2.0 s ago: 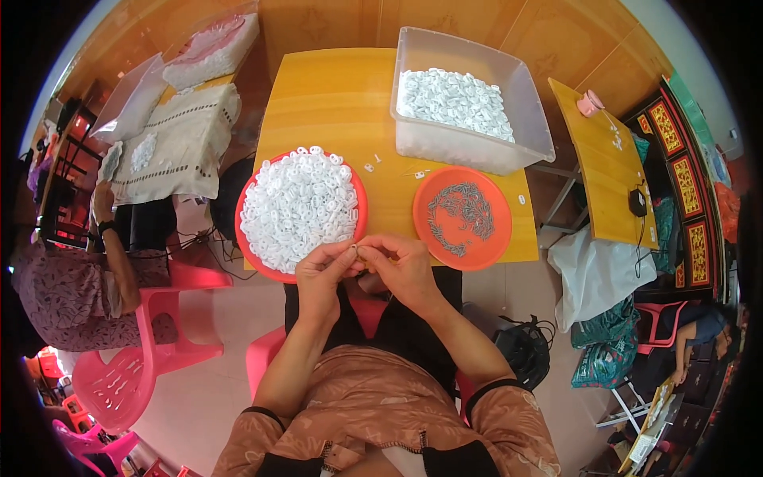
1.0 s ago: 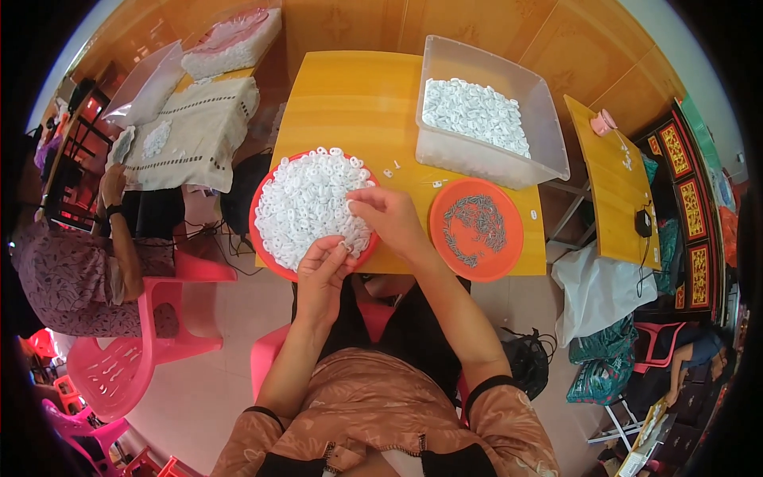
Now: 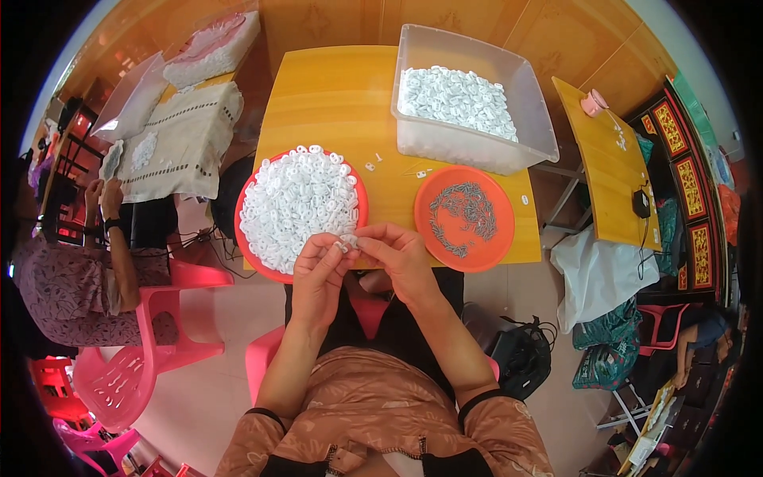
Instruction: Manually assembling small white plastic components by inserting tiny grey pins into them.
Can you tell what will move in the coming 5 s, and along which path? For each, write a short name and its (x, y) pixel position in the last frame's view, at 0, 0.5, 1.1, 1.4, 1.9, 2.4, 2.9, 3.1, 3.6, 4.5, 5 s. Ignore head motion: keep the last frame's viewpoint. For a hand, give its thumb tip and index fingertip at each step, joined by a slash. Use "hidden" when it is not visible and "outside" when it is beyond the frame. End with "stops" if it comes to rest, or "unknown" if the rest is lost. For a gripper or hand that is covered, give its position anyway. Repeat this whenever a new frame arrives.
small white plastic insert with grey pin: (342, 246) (348, 241) (346, 242) (345, 244) (350, 251) (344, 252) (350, 250) (354, 252) (359, 255) hidden hidden
small white plastic insert: (422, 173) (422, 173) (422, 173) (422, 173) (422, 173) (422, 173) (422, 173) (422, 173) (422, 173) (422, 173) (410, 196)
left hand: (337, 247)/(338, 240) (343, 248)/(342, 243) (343, 249)/(342, 242) (344, 252)/(340, 246) (353, 256)/(357, 238) (347, 257)/(362, 242) (342, 246)/(362, 234) (342, 250)/(365, 236) (345, 249)/(371, 238) (409, 176)/(410, 170) (418, 174)/(413, 171)
right hand: (367, 239)/(362, 231) (371, 237)/(366, 225) (367, 241)/(361, 229) (364, 248)/(359, 238) (367, 253)/(369, 242) (365, 250)/(361, 250) (356, 260)/(358, 258) (354, 267)/(362, 248) (351, 266)/(363, 253) (496, 109)/(492, 122) (483, 223)/(485, 220)

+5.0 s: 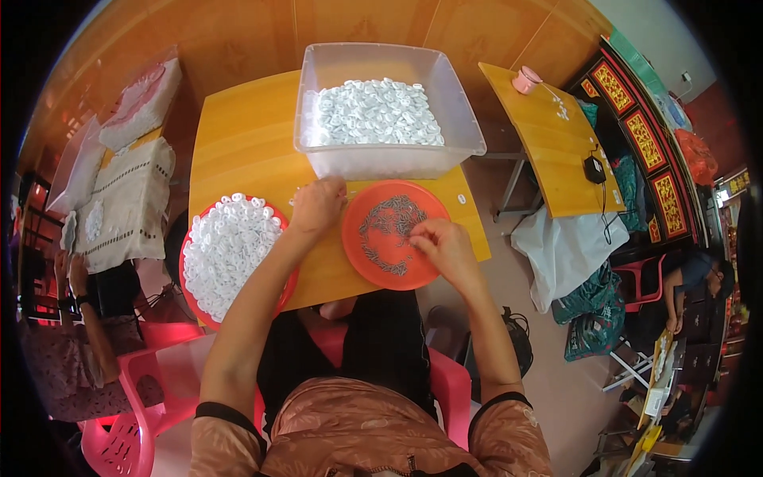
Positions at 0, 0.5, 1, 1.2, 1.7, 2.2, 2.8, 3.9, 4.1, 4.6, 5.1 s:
small white plastic insert: (333, 228) (325, 256) hidden hidden hidden hidden (309, 260) (300, 269) (299, 270) (303, 271) (289, 282)
tiny grey metal pin: hidden hidden (387, 239) (382, 244) hidden hidden (314, 263) (306, 269) (305, 270) (309, 270) (294, 280)
left hand: (347, 198)/(341, 196) (323, 254)/(325, 245) (327, 273)/(331, 265) (356, 257)/(360, 252) (378, 248)/(380, 250) (349, 252)/(355, 249) (307, 264)/(308, 254) (297, 268)/(300, 263) (297, 271)/(300, 266) (304, 274)/(305, 267) (293, 284)/(295, 278)
right hand: (420, 235)/(422, 232) (402, 246)/(408, 241) (395, 241)/(397, 240) (390, 245)/(389, 248) (388, 250)/(391, 246) (371, 258)/(366, 245) (330, 265)/(329, 260) (319, 265)/(315, 263) (318, 268)/(313, 266) (322, 269)/(318, 269) (308, 275)/(305, 276)

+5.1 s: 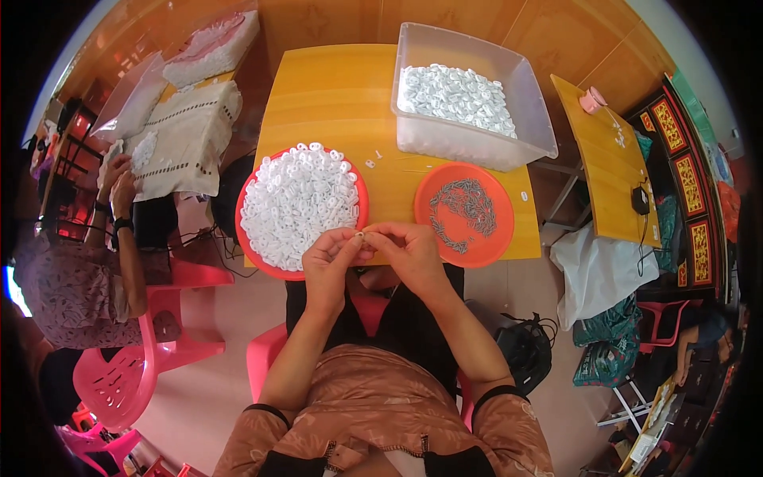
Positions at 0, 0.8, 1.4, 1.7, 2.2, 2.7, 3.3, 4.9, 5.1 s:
small white plastic insert: (359, 235) (355, 235) (353, 236) (356, 237) (360, 237) (368, 242) (371, 247) (366, 250) (360, 246)
white oval plastic shell: hidden (357, 197) (363, 223) (368, 227) (368, 233) (371, 240) (371, 244) (366, 249) (360, 245)
left hand: (359, 239)/(361, 234) (342, 233)/(343, 230) (350, 238)/(349, 234) (355, 239)/(353, 235) (362, 240)/(359, 236) (367, 249)/(365, 243) (374, 252)/(386, 234) (354, 247)/(378, 233) (351, 243)/(374, 231)
right hand: (378, 232)/(373, 233) (365, 194)/(369, 204) (378, 222)/(366, 226) (384, 225)/(372, 230) (381, 232)/(376, 233) (386, 239)/(380, 240) (386, 244)/(375, 247) (362, 262)/(375, 251) (360, 259)/(371, 250)

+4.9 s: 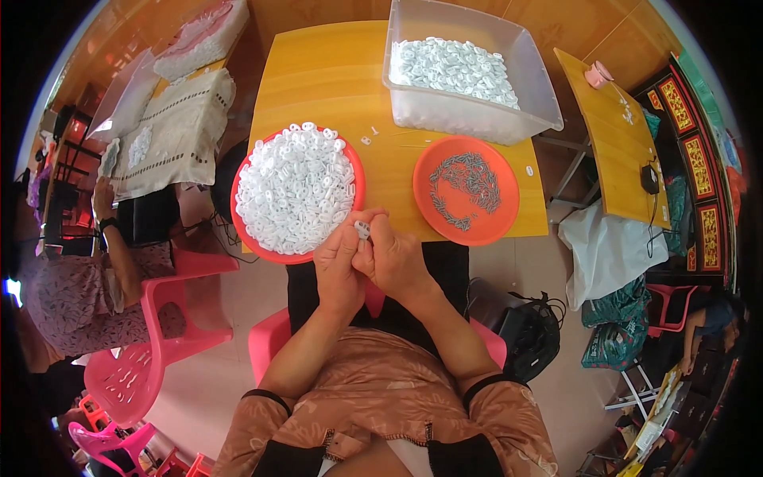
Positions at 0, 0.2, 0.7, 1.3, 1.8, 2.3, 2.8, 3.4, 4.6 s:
small white plastic insert: (362, 230) (357, 226) (356, 222) (359, 213) hidden hidden hidden hidden hidden
white oval plastic shell: (362, 229) (357, 225) (356, 221) (359, 211) hidden hidden hidden hidden hidden
small white plastic insert: (366, 141) (366, 141) (366, 141) (366, 141) (366, 141) hidden hidden (372, 261) (352, 309)
left hand: (349, 227)/(375, 212) (346, 223)/(371, 210) (350, 223)/(367, 207) (361, 218)/(375, 204) (367, 153)/(364, 145) (372, 140)/(364, 145) (390, 200)/(395, 194) (369, 264)/(373, 247) (350, 315)/(350, 296)
right hand: (359, 243)/(372, 231) (357, 239)/(368, 230) (371, 222)/(364, 237) (376, 213)/(374, 239) (468, 116)/(457, 120) (489, 191)/(493, 191) (464, 192)/(470, 192) (457, 189)/(461, 188) (378, 324)/(370, 306)

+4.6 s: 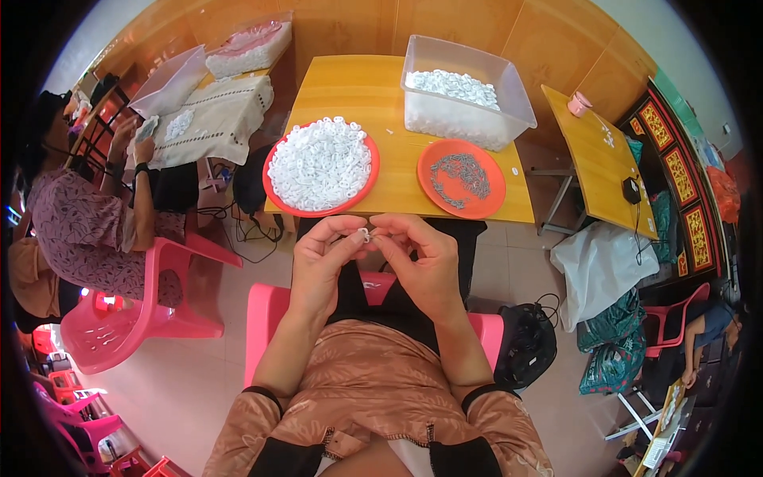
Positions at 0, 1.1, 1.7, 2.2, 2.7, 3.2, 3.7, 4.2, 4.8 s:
small white plastic insert: (364, 235) (363, 235) (364, 237) (345, 225) (325, 218) (328, 219) (340, 229) (348, 233) (339, 227)
tiny grey metal pin: (371, 235) (366, 237) (358, 230) (353, 225) (333, 217) (338, 217) (347, 228) hidden hidden
white oval plastic shell: hidden hidden hidden hidden hidden (343, 187) (352, 220) (354, 228) (352, 222)
left hand: (362, 235)/(363, 221) (360, 240)/(364, 228) (365, 239)/(368, 229) (347, 225)/(349, 216) (324, 220)/(327, 210) (329, 221)/(331, 210) (338, 231)/(343, 213) (346, 237)/(352, 219) (338, 230)/(339, 218)
right hand: (386, 240)/(382, 219) (379, 235)/(390, 233) (378, 235)/(392, 232) (377, 219)/(384, 209) (359, 164)/(353, 165) (351, 190)/(348, 184) (362, 224)/(353, 210) (364, 226)/(352, 215) (365, 224)/(360, 209)

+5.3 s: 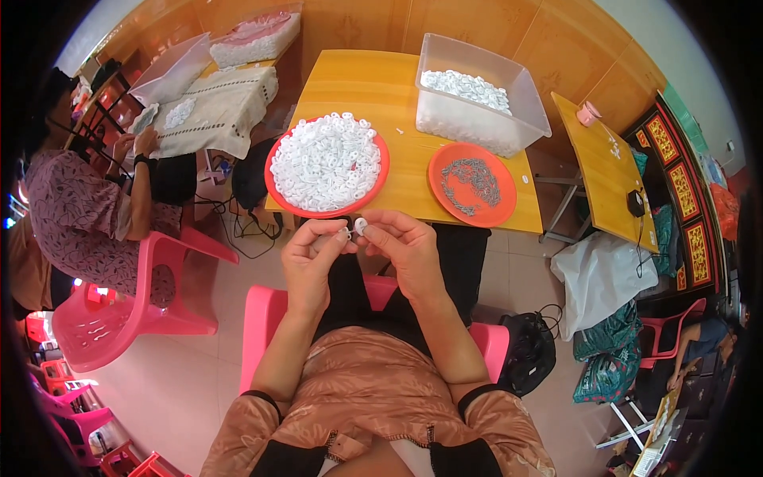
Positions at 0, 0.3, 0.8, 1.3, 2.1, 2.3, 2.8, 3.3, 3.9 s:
small white plastic insert: (347, 233) (349, 234) (354, 236) (357, 252) (354, 239) (352, 242) (347, 240) (349, 245) (348, 236)
white oval plastic shell: (360, 225) (358, 226) (359, 233) (360, 250) (354, 238) (352, 240) (347, 238) (349, 244) (348, 235)
left hand: (345, 235)/(345, 223) (346, 236)/(345, 224) (353, 240)/(349, 227) (364, 262)/(370, 236) (357, 247)/(366, 226) (351, 243)/(367, 226) (338, 237)/(359, 221) (338, 239)/(366, 224) (343, 232)/(363, 220)
right hand: (373, 230)/(368, 215) (370, 232)/(367, 216) (373, 236)/(366, 221) (378, 248)/(388, 228) (367, 239)/(359, 249) (365, 239)/(354, 247) (348, 253)/(360, 242) (349, 255)/(361, 246) (360, 235)/(356, 251)

